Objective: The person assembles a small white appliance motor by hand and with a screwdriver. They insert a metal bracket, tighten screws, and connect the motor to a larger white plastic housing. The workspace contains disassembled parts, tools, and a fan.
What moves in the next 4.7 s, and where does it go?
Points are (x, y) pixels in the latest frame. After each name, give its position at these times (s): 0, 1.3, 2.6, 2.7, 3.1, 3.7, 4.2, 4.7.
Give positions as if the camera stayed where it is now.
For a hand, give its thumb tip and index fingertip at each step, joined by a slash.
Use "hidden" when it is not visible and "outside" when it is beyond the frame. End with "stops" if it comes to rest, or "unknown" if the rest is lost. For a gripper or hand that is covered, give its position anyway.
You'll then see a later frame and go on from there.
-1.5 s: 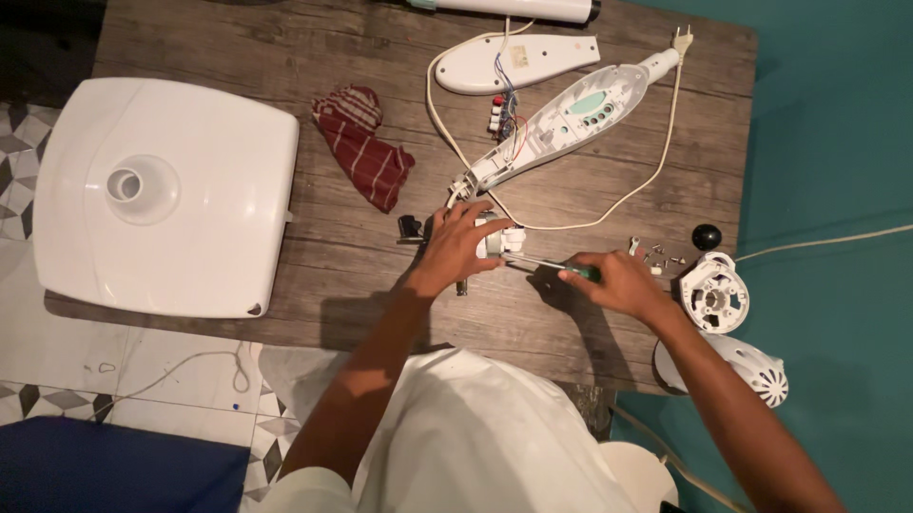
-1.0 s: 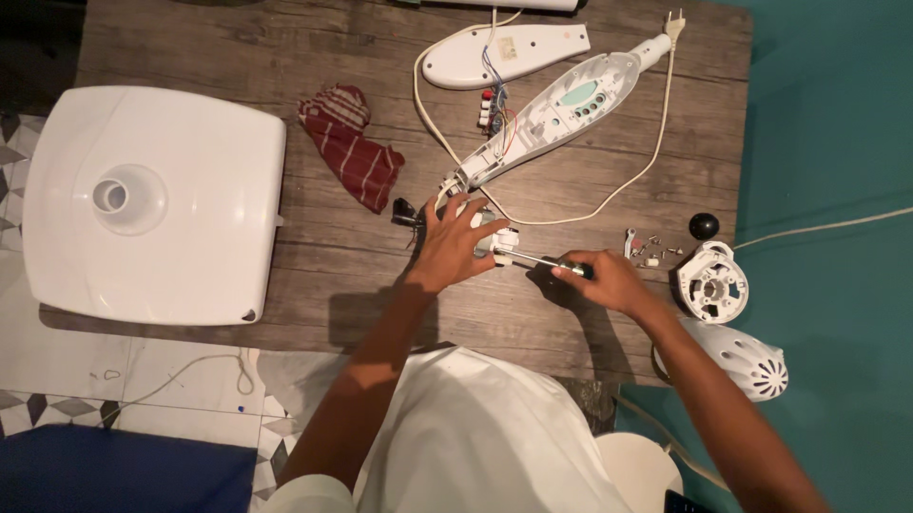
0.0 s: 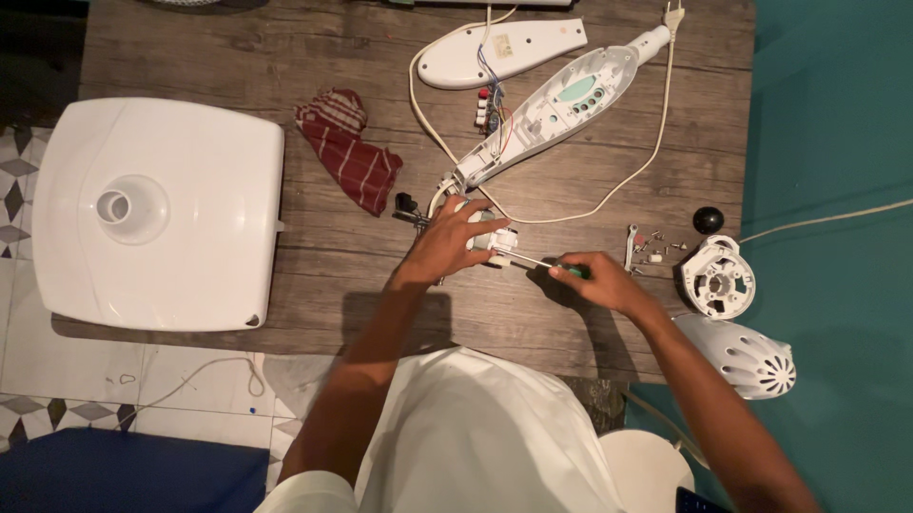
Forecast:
left hand: (490, 257)/(508, 223) (483, 271)/(498, 224) (477, 269)/(492, 221) (474, 270)/(490, 223) (475, 268)/(493, 223) (475, 266)/(494, 224) stops
right hand: (551, 272)/(556, 275) (548, 283)/(560, 265) (548, 275)/(544, 293) (543, 286)/(551, 282) (544, 283)/(553, 290) (546, 278)/(548, 294) (549, 277)/(552, 264) (546, 280)/(554, 260)

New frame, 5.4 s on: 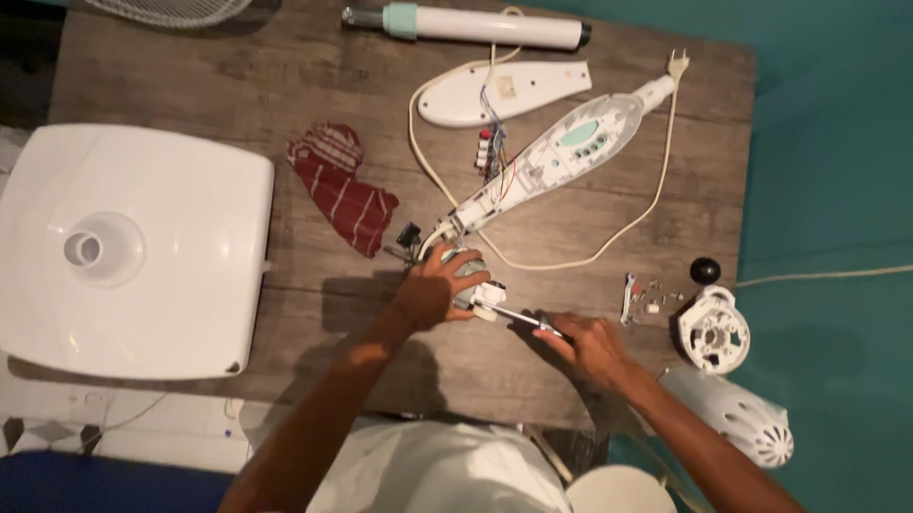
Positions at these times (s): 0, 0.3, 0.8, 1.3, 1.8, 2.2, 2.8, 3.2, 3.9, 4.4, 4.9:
green-handled screwdriver: (536, 323) (534, 333) (537, 330) (529, 328) (530, 320) (533, 316) (534, 322) (538, 333) (571, 324) (573, 356) (573, 356)
left hand: (470, 318)/(487, 278) (467, 321)/(485, 279) (465, 313)/(483, 272) (468, 311)/(484, 270) (465, 310)/(481, 270) (466, 312)/(481, 271) (466, 311)/(481, 271) (469, 309)/(481, 269) (480, 314)/(478, 254) (411, 275)/(399, 253) (398, 243)/(390, 241)
right hand: (541, 337)/(545, 320) (537, 331)/(546, 345) (537, 322)/(541, 342) (539, 323)/(540, 344) (535, 327)/(540, 329) (539, 326)/(548, 306) (524, 329)/(547, 313) (521, 326)/(549, 343) (562, 325)/(583, 303) (511, 319)/(509, 319) (475, 316)/(514, 270)

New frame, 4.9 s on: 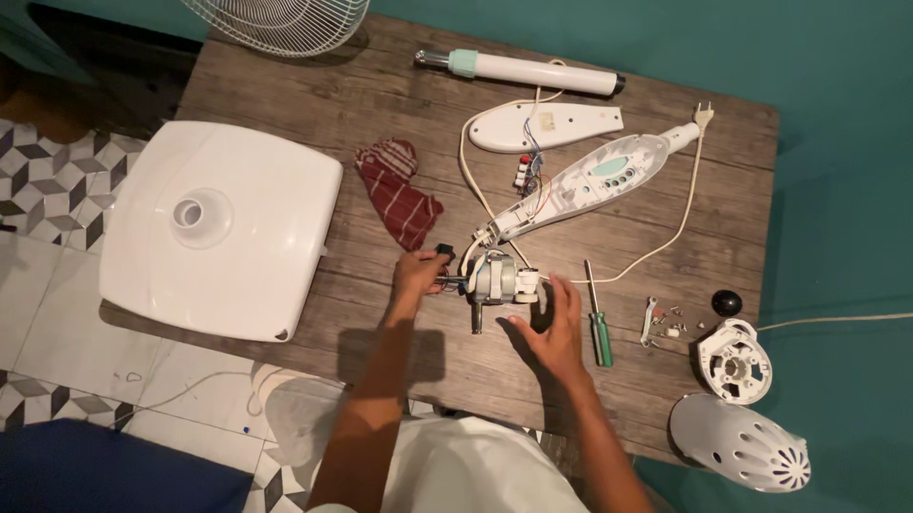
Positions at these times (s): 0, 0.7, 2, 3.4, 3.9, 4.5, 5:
fan motor with white gearbox: (499, 279) (503, 287) (515, 281) (599, 278) (588, 326) (601, 283) (587, 292)
black capacitor: (444, 254) (429, 322) (486, 320) hidden hidden hidden hidden
long white housing with mint panel: (592, 181) (592, 181) (592, 181) (590, 194) (566, 204) (572, 207) (573, 206)
left hand: (447, 256)/(439, 255) (437, 310)/(441, 314) (506, 323)/(498, 320) (516, 305)/(502, 290) (491, 282)/(500, 273) (538, 318)/(509, 308) (483, 298)/(488, 280)
right hand: (513, 318)/(553, 276) (508, 316)/(532, 282) (512, 294)/(515, 247) (576, 305)/(601, 263) (585, 368)/(568, 299) (590, 307)/(612, 253) (563, 321)/(604, 256)

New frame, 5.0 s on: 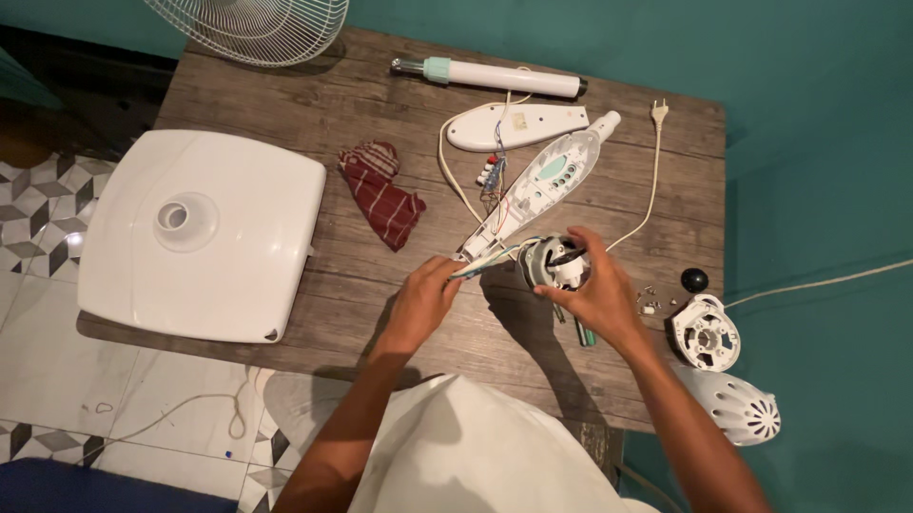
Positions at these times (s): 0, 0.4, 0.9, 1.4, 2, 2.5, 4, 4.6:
fan motor with white gearbox: (558, 265) (534, 275) (530, 280) (524, 267) stops
black capacitor: hidden hidden (411, 338) (375, 316) (448, 231) (488, 229) (518, 240) (523, 237)
left hand: (460, 279)/(464, 261) (455, 285)/(455, 277) (440, 301)/(450, 306) (384, 329)/(391, 294) (468, 264)/(459, 217) (500, 247)/(495, 211) (525, 256)/(527, 225) (511, 246)/(535, 219)
right hand: (537, 293)/(571, 229) (523, 304)/(544, 243) (523, 312)/(530, 258) (513, 298)/(536, 238) (511, 298)/(528, 246) (508, 300)/(525, 253) (508, 291)/(530, 248) (509, 289)/(526, 250)

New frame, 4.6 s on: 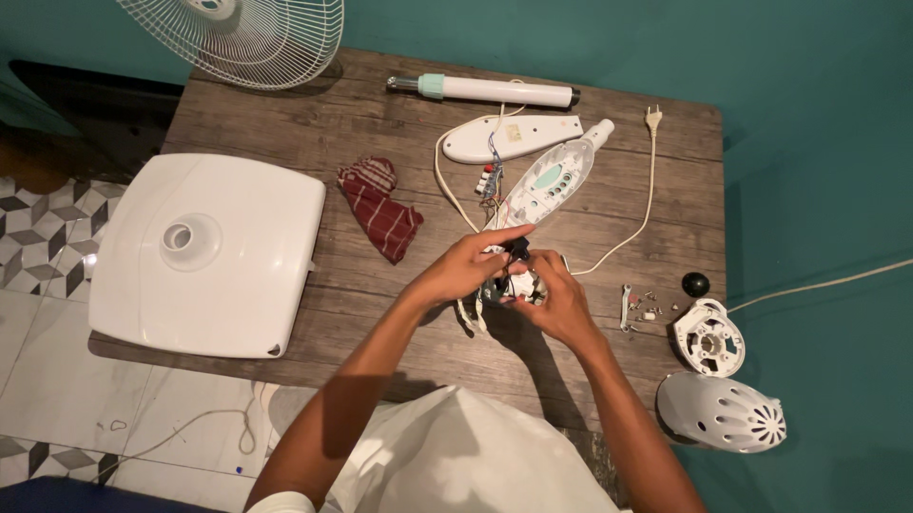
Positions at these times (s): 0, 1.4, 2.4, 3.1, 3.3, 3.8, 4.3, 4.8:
black capacitor: (516, 249) (519, 268) (505, 274) (512, 280) stops
left hand: (505, 258)/(528, 230) (512, 285)/(526, 252) (515, 298)/(518, 264) (519, 300)/(521, 260) (520, 300)/(523, 262) (516, 298)/(514, 260) stops
right hand: (505, 301)/(520, 262) (508, 301)/(527, 262) (511, 299)/(523, 267) (592, 312)/(606, 282) (625, 343)/(627, 335) (628, 335)/(628, 333) (628, 336)/(630, 335) (633, 337)/(638, 335)

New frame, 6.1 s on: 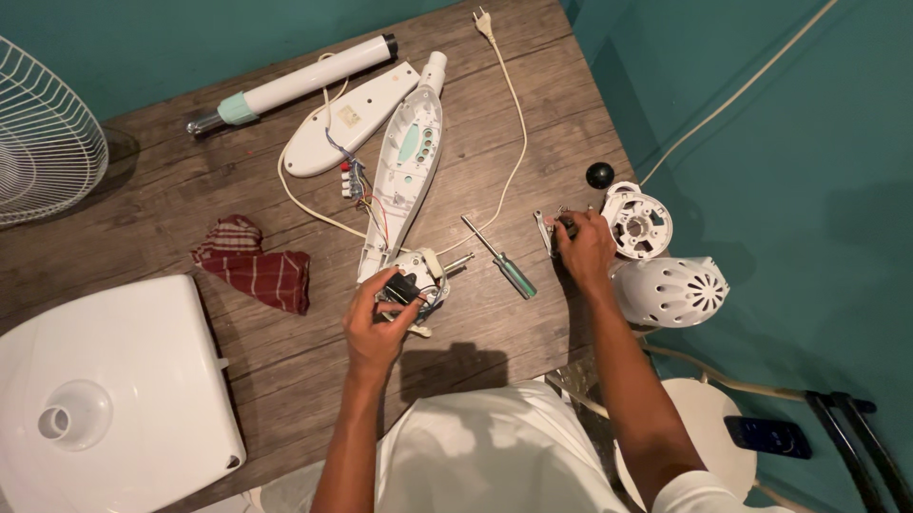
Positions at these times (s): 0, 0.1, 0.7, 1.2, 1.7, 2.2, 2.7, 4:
black capacitor: (401, 289) (402, 289) (404, 291) (402, 287) (402, 288) (401, 287) (405, 287) (425, 282)
small metal screw: hidden hidden (569, 216) (573, 222) (571, 214) (565, 208) (509, 237) (518, 257)
left hand: (419, 297)/(394, 266) (420, 297)/(394, 266) (423, 298)/(397, 266) (420, 295)/(394, 265) (418, 297)/(393, 266) (421, 297)/(394, 266) (423, 298)/(399, 264) (439, 295)/(418, 262)
right hand: (557, 225)/(564, 217) (553, 221)/(563, 216) (573, 218)/(572, 220) (578, 224)/(576, 223) (580, 216)/(578, 213) (583, 227)/(575, 200) (526, 236)/(520, 228) (524, 254)/(523, 252)

